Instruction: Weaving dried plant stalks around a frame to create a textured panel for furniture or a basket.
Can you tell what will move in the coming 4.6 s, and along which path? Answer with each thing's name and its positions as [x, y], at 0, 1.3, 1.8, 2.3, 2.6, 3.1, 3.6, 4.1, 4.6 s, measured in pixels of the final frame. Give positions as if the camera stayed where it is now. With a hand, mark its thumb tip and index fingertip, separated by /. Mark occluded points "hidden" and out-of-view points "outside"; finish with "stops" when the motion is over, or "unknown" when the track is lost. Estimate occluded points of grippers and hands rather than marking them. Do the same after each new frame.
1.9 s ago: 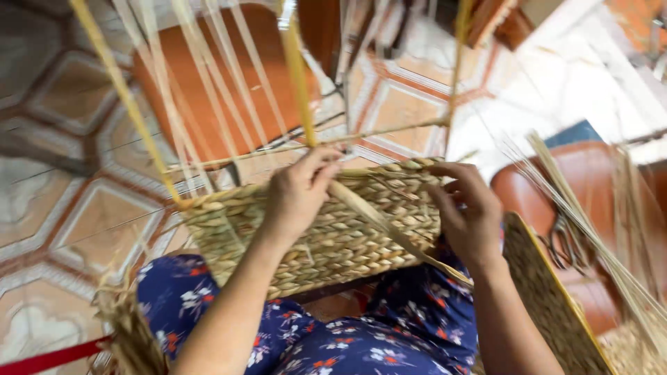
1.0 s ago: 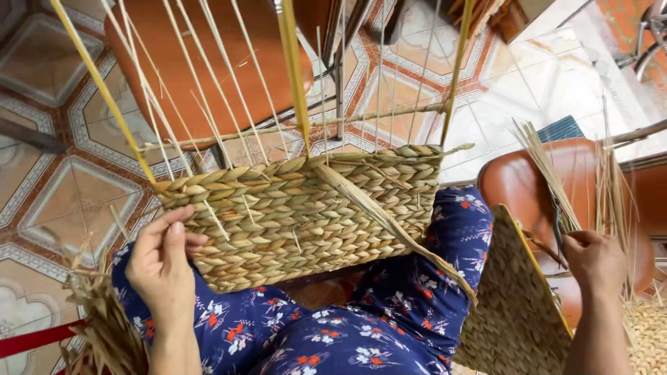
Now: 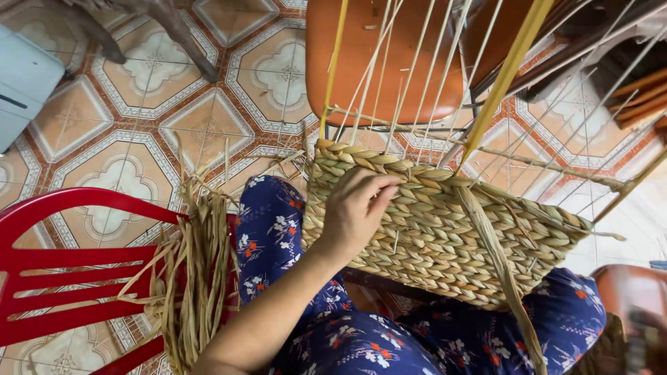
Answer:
metal scissors: [636, 344] [450, 227] hidden hidden hidden hidden hidden hidden hidden
woven panel on yellow frame: [432, 229] [429, 226] [424, 224] [441, 234] [432, 237] [427, 236] [418, 234] stops
wide dried plant stalk: [502, 266] [502, 266] [502, 266] [495, 264] [474, 226] [548, 173] [543, 190] [510, 210] [525, 209]
left hand: [397, 191]/[394, 182] [405, 170]/[395, 174] [310, 132]/[294, 114] [485, 187]/[489, 166] [481, 173]/[476, 170] [477, 185]/[467, 166] [471, 181]/[469, 180] [486, 188]/[488, 185] [492, 177]/[490, 164]
right hand: [618, 345]/[630, 308] [463, 268]/[464, 220] unknown

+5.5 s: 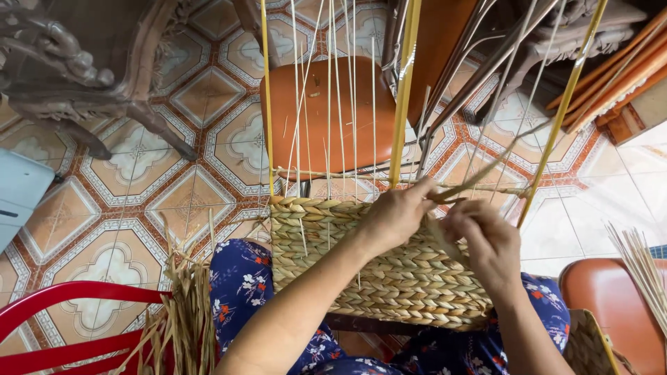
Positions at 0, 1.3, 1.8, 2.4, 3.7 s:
wide dried plant stalk: [474, 180] [467, 209] [504, 200] [526, 188] [478, 217]
left hand: [435, 204]/[438, 191] [449, 219]/[449, 215] [449, 212]/[441, 209] [443, 208]/[445, 207] [474, 217]/[472, 214]
right hand: [459, 214]/[453, 213] [478, 210]/[485, 209] [540, 217]/[552, 205] [515, 207]/[504, 210] [480, 224]/[486, 217]

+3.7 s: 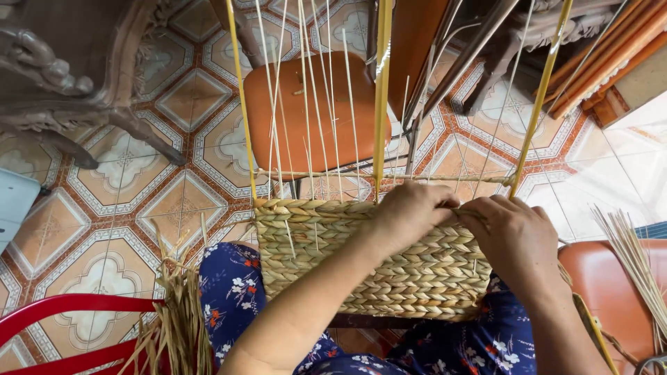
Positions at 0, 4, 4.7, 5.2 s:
wide dried plant stalk: [459, 213] [514, 244] [469, 214] [480, 229]
long thin dried plant stalk: hidden hidden [607, 240] [581, 239]
left hand: [457, 212]/[455, 208] [468, 215]/[471, 200] [460, 226]/[455, 218] [464, 204]/[458, 197]
right hand: [462, 219]/[468, 211] [604, 282]/[608, 267] [464, 219]/[471, 203] [485, 249]/[491, 235]

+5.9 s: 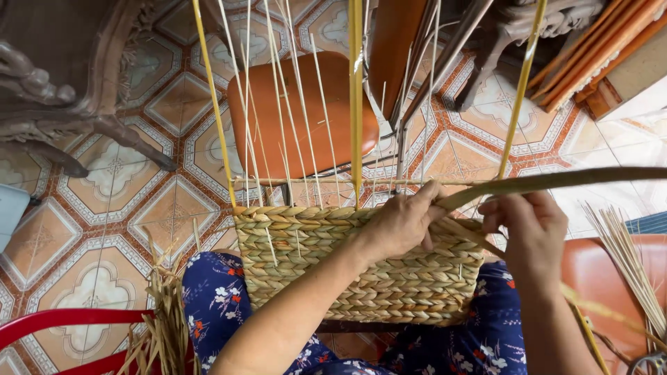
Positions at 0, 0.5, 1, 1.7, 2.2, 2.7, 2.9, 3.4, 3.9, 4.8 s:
wide dried plant stalk: [521, 183] [484, 219] [509, 214] [540, 221] [497, 238] [545, 186] [540, 184] [502, 214] [511, 217] [488, 186]
long thin dried plant stalk: [490, 246] [512, 266] [477, 236] [559, 302] [490, 207] [476, 227] [474, 228] [512, 256] [514, 257] [601, 264]
left hand: [442, 207]/[445, 198] [463, 211]/[473, 209] [457, 218]/[450, 201] [462, 213]/[466, 209] [463, 202]/[468, 200] [463, 207]/[463, 203] [464, 207]/[461, 180] [483, 214]/[490, 209] [478, 219]/[471, 200] [482, 233]/[467, 224]
right hand: [495, 199]/[485, 195] [507, 228]/[510, 212] [496, 247]/[512, 228] [487, 218]/[488, 206] [517, 221]/[510, 203] [490, 226]/[495, 212] [481, 213]/[480, 207] [499, 223]/[511, 205] [536, 226]/[542, 222] [482, 212]/[477, 199]

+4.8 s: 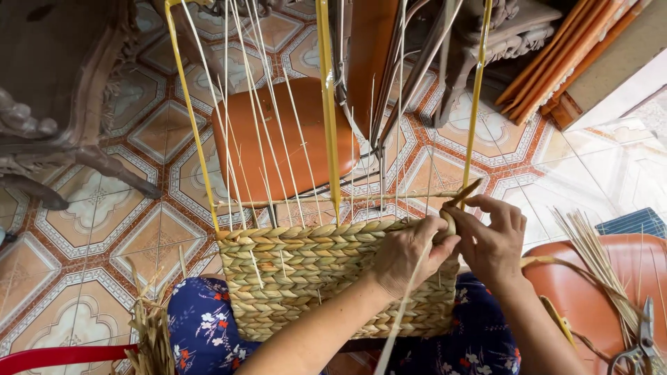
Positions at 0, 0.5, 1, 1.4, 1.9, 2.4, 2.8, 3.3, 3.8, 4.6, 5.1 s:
wide dried plant stalk: [462, 195] [458, 217] [526, 207] [455, 213] [466, 215] [504, 235] [507, 232] [527, 225] [439, 209] [436, 199] [442, 225]
long thin dried plant stalk: [568, 266] [575, 274] [505, 263] [599, 278] [567, 267] [397, 180] [423, 191] [423, 246] [405, 279] [413, 300] [380, 326]
left hand: [458, 241]/[444, 232] [452, 215]/[443, 222] [451, 225]/[443, 209] [471, 218]/[467, 210] [458, 223]/[468, 217] [444, 208]/[438, 205] [453, 215]/[442, 217] [404, 281]/[408, 283] [367, 289]/[376, 293] [453, 228]/[447, 207] [425, 228]/[418, 217]
right hand: [458, 220]/[453, 207] [469, 202]/[461, 194] [566, 198]/[556, 211] [478, 240]/[492, 217] [468, 217]/[464, 201] [468, 230]/[458, 205] [464, 226]/[461, 212] [467, 226]/[468, 208] [465, 216]/[461, 194] [462, 207]/[460, 197] [458, 203]/[458, 199]

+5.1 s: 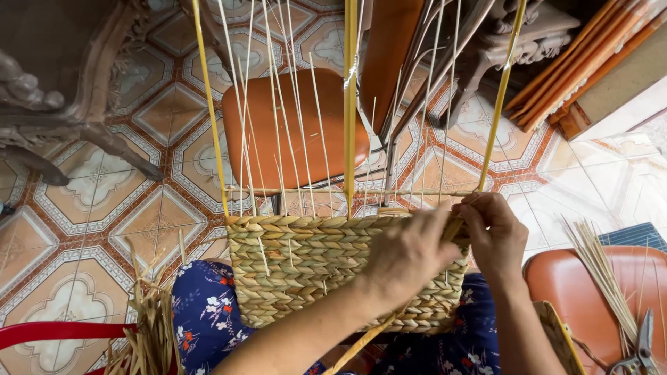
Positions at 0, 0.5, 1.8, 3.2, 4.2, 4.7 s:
wide dried plant stalk: [451, 227] [436, 216] [421, 218] [413, 214] hidden hidden
long thin dried plant stalk: [384, 325] [367, 241] [409, 238] [412, 231] hidden hidden
bundle of dried plant stalks: [152, 333] [152, 333] [152, 333] [152, 333] outside outside
left hand: [434, 230]/[427, 218] [408, 205]/[419, 218] [398, 223]/[388, 211] [403, 217]/[392, 208] [148, 334]/[152, 328] [183, 314]/[176, 313]
right hand: [468, 206]/[469, 202] [452, 224]/[449, 206] [451, 208]/[452, 205] [426, 223]/[423, 210] unknown

